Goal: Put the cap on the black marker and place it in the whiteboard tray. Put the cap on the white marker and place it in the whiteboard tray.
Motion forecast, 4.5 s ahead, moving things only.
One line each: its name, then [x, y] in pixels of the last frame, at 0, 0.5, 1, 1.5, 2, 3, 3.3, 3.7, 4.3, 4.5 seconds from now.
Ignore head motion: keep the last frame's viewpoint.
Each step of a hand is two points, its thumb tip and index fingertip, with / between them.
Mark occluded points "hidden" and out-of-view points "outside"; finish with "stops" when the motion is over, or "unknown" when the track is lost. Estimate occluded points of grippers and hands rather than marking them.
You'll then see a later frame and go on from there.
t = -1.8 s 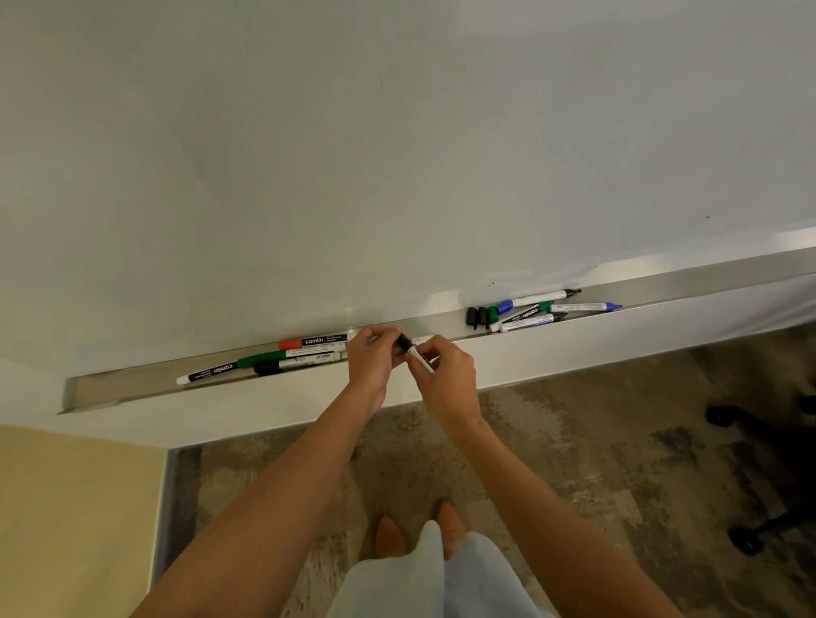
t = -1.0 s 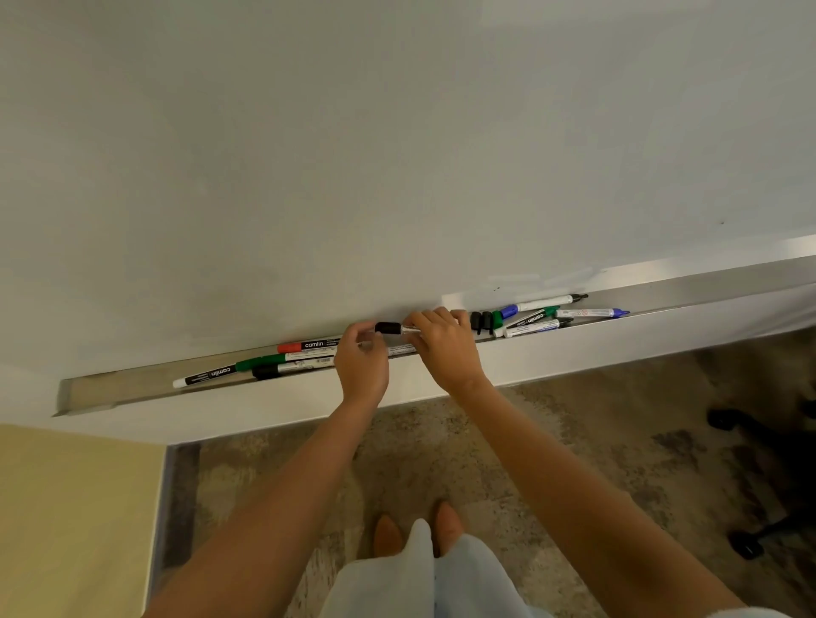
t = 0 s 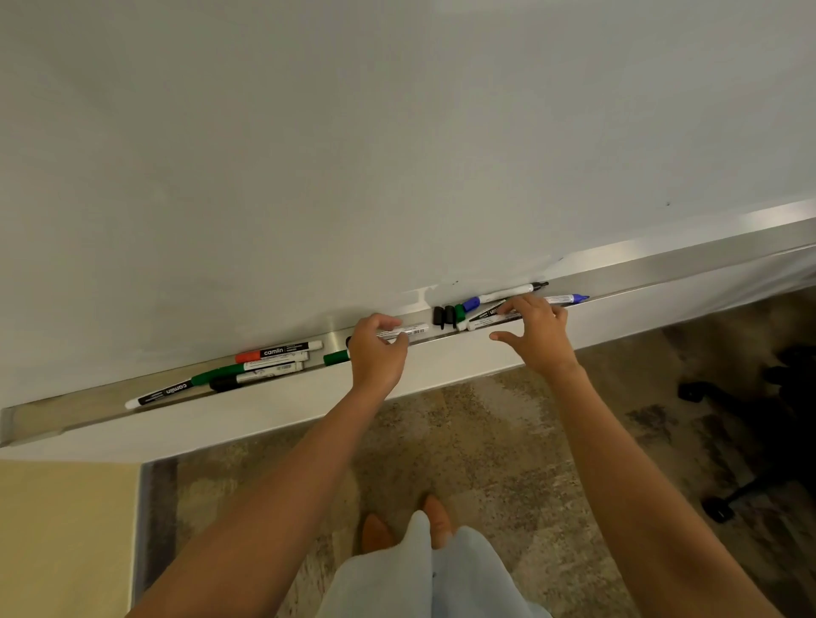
white marker with black tip: [486, 310] [504, 307] [533, 286] [537, 277] [484, 308] [400, 359] [385, 367] [370, 349] [385, 336] [386, 334]
black marker cap: [439, 315] [442, 316] [447, 308] [452, 300] [427, 316] [376, 341] [363, 354] [345, 340] [361, 340] [362, 339]
left hand: [401, 335]/[400, 325] [433, 317]/[442, 310] [440, 318]/[444, 319] [457, 303]/[454, 291] [423, 313]/[421, 315] [366, 335]/[365, 335] [351, 344]/[351, 343] [336, 346]/[336, 339] [358, 352]/[364, 350] [366, 350]/[375, 348]
right hand: [491, 336]/[502, 316] [509, 313]/[509, 305] [526, 298]/[531, 289] [530, 286]/[530, 282] [484, 303]/[486, 302] [390, 357]/[394, 363] [374, 361]/[380, 371] [361, 347]/[371, 350] [394, 332]/[389, 319] [445, 319]/[441, 310]

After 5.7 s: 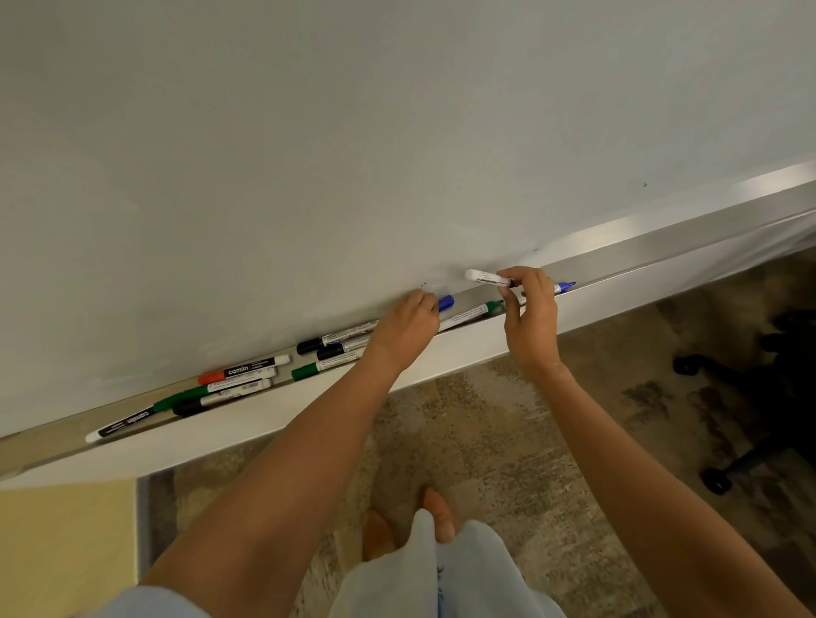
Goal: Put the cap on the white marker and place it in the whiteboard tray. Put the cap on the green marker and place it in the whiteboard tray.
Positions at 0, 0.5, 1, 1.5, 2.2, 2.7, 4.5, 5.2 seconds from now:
white marker with black tip: [492, 278] [490, 290] [499, 293] [460, 311] [397, 350] [366, 355] [137, 406] [136, 404]
black marker cap: hidden hidden [426, 315] [409, 330] [357, 348] [343, 345] [92, 428] [99, 421]
left hand: [415, 316]/[430, 307] [409, 328]/[418, 322] [423, 321]/[426, 316] [413, 335]/[422, 328] [352, 335]/[354, 338] [336, 327]/[336, 339] [115, 424]/[112, 433] [227, 369]/[224, 364]
right hand: [505, 289]/[501, 276] [494, 302]/[495, 289] [478, 305]/[479, 306] [437, 325]/[441, 325] [389, 348]/[383, 345] [355, 353]/[361, 368] [368, 373]/[365, 370] [441, 342]/[452, 320]

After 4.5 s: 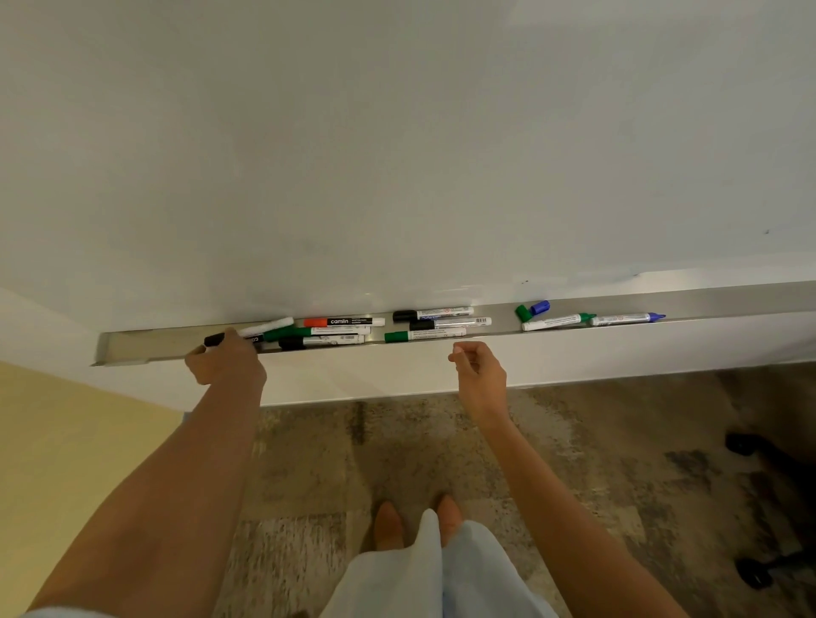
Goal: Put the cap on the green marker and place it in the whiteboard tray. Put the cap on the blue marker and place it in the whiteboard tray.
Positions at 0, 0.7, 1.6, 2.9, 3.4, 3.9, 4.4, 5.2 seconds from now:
green marker: [558, 321] [558, 321] [602, 300] [536, 322] [519, 328] [517, 332] [536, 317] [534, 327]
green marker cap: [523, 313] [523, 313] hidden [511, 308] [497, 311] [512, 314] [562, 313] [561, 325]
left hand: [235, 340]/[227, 348] [344, 314]/[342, 309] [505, 317]/[528, 305] [511, 310]/[508, 299] [494, 298]/[494, 299] [497, 306]/[497, 301] [499, 319]/[503, 306] [530, 316]/[545, 304]
right hand: [460, 349]/[456, 347] [529, 339]/[543, 321] [606, 294]/[605, 297] [549, 328]/[547, 322] [514, 324]/[513, 325] [527, 335]/[526, 328] [540, 328]/[560, 321] [629, 332]/[608, 317]

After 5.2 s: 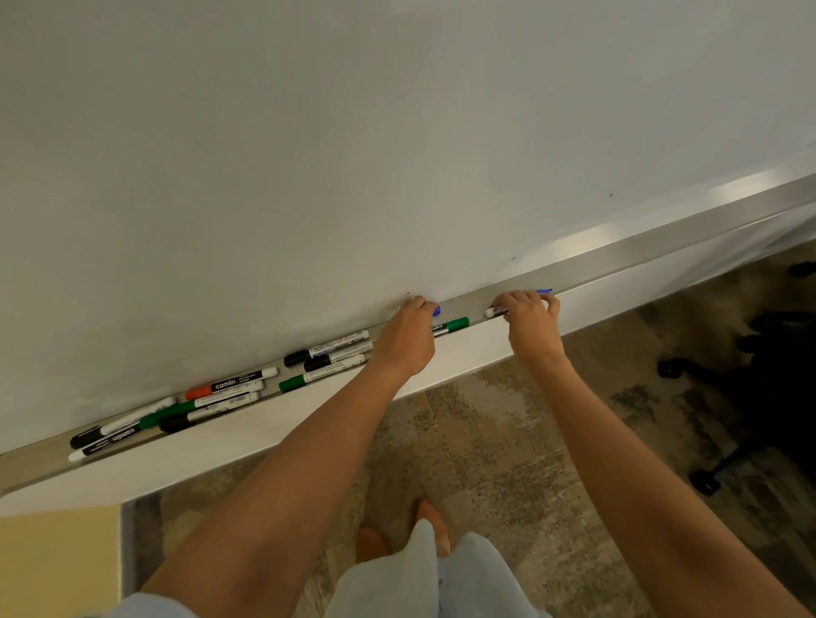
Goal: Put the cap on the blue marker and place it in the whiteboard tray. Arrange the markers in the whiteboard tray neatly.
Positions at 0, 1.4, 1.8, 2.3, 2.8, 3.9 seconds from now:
blue marker: [518, 302] [472, 325] [423, 347] [353, 393] [309, 411] [376, 353]
blue marker cap: [435, 311] [406, 316] [376, 337] [330, 377] [290, 394] [341, 364]
left hand: [421, 326]/[434, 309] [405, 315]/[403, 310] [376, 330]/[381, 327] [331, 351]/[338, 355] [303, 358]/[309, 369] [156, 422]/[158, 406]
right hand: [521, 315]/[498, 305] [491, 314]/[488, 319] [443, 329]/[444, 332] [356, 371]/[359, 373] [327, 378]/[331, 391] [328, 367]/[322, 359]

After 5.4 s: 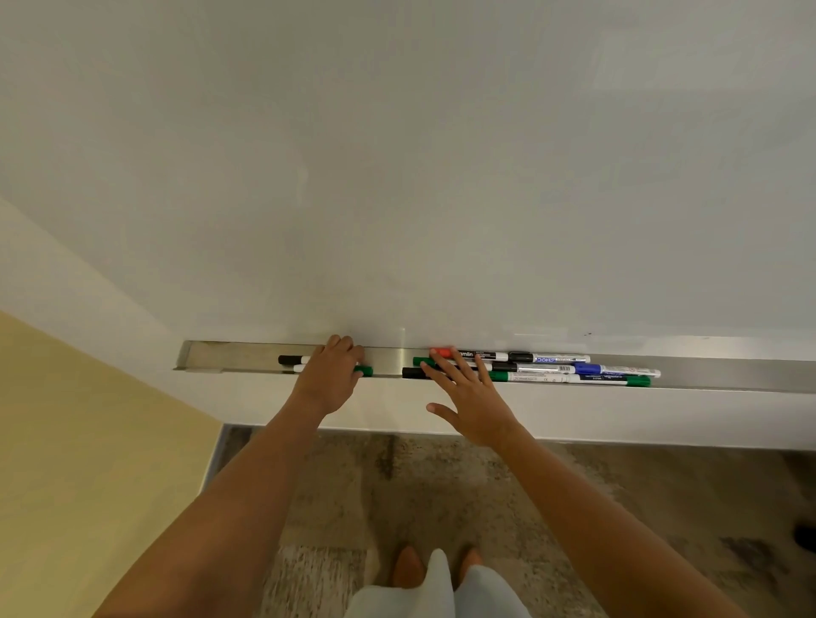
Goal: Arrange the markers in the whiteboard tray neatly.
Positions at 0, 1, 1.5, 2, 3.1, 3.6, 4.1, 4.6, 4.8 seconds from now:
white marker with black tip: [314, 361] [314, 361] [314, 361] [328, 358] [337, 362] stops
green-capped marker with black label: [333, 370] [308, 345] [334, 369] stops
white marker with black cap: [442, 373] [442, 373] [442, 373] [442, 373] [442, 371] [424, 374] [379, 350] [342, 351] [339, 351]
left hand: [359, 365]/[361, 357] [298, 327]/[285, 323] [292, 367]/[283, 365] [296, 356]/[300, 360] [341, 366]/[345, 355] [402, 378]/[410, 363] [356, 355]/[364, 346] [317, 371]/[331, 354] [316, 370]/[328, 355]
right hand: [427, 402]/[426, 362] [427, 400]/[427, 360] [427, 390]/[426, 359] [424, 384]/[421, 360] [448, 383]/[449, 368] [433, 376]/[435, 371] [426, 372]/[427, 361] [446, 376]/[441, 363] [451, 374]/[444, 362]

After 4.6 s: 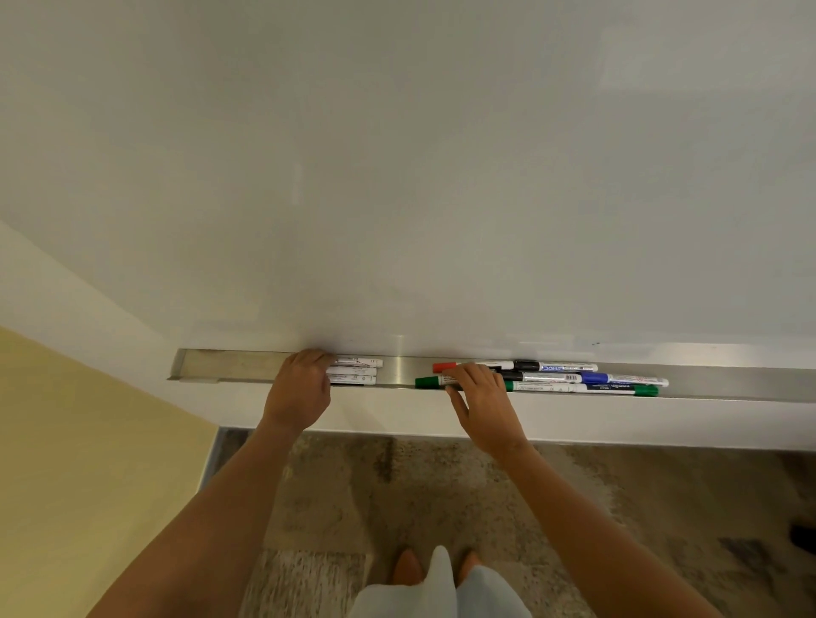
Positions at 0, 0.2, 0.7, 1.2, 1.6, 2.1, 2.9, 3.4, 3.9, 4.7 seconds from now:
red-capped marker: [474, 364] [474, 364] [474, 364] [474, 364] [471, 367] [438, 371] [415, 373] stops
green-capped white marker: [454, 381] [454, 381] [428, 383] [413, 382] stops
green-capped white marker: [535, 386] [535, 386] [535, 386] [535, 386] [535, 386] [535, 386] [535, 386] [535, 386] [533, 388] [505, 388]
left hand: [317, 382]/[331, 364] [317, 381]/[328, 365] [311, 383]/[318, 369] [311, 382]/[317, 367] [323, 384]/[333, 367] [355, 385]/[362, 368] [351, 385]/[353, 362] [351, 380]/[348, 360] [373, 381]/[373, 363] [371, 380]/[368, 360]
right hand: [451, 387]/[445, 373] [455, 385]/[449, 372] [429, 394]/[425, 377] [414, 395]/[411, 376] [477, 371]/[469, 362] [445, 381]/[440, 370] [412, 379]/[409, 365] [420, 376]/[418, 361] [522, 393]/[528, 387] [498, 390]/[500, 380]

